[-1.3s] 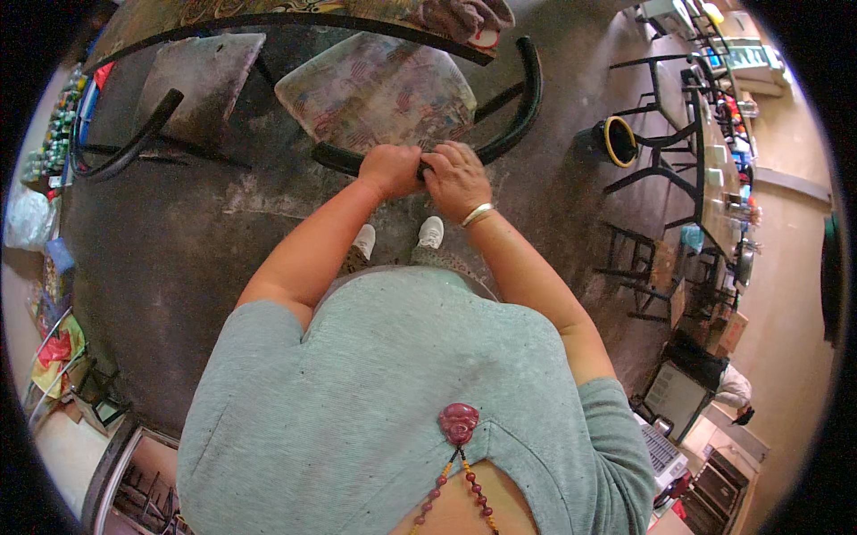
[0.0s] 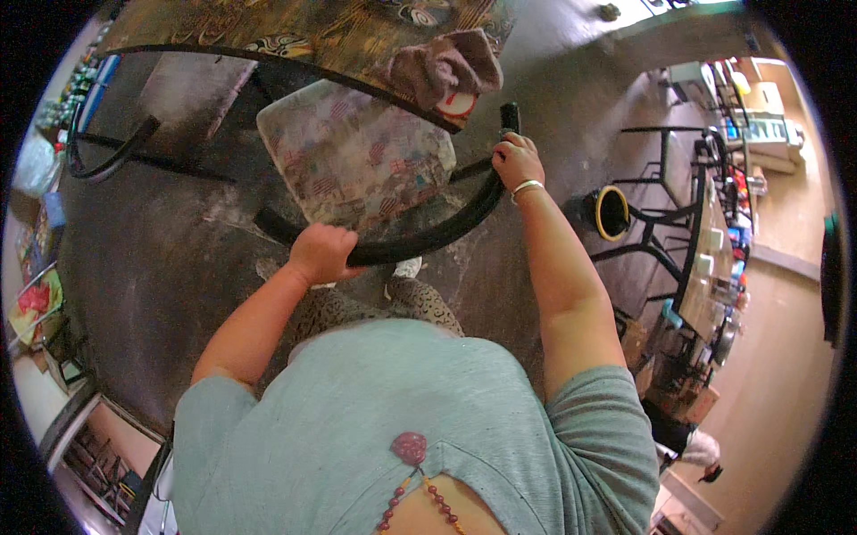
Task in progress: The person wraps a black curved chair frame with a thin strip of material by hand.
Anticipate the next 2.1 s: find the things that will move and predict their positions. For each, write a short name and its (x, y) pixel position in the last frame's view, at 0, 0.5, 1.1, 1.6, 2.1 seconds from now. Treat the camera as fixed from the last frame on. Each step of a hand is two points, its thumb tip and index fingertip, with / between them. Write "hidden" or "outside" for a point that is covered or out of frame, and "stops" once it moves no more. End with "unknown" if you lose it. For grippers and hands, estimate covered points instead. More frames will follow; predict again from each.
chair with black curved backrest and patterned seat: (372, 171) (378, 170) (341, 173) (324, 180) (314, 183)
left hand: (360, 268)/(343, 248) (358, 269)/(338, 249) (366, 258)/(354, 237) (311, 222)/(312, 211) (321, 225)/(314, 195)
right hand: (496, 154)/(496, 148) (503, 129)/(507, 114) (364, 246)/(375, 243) (341, 256)/(338, 231) (367, 262)/(365, 230)

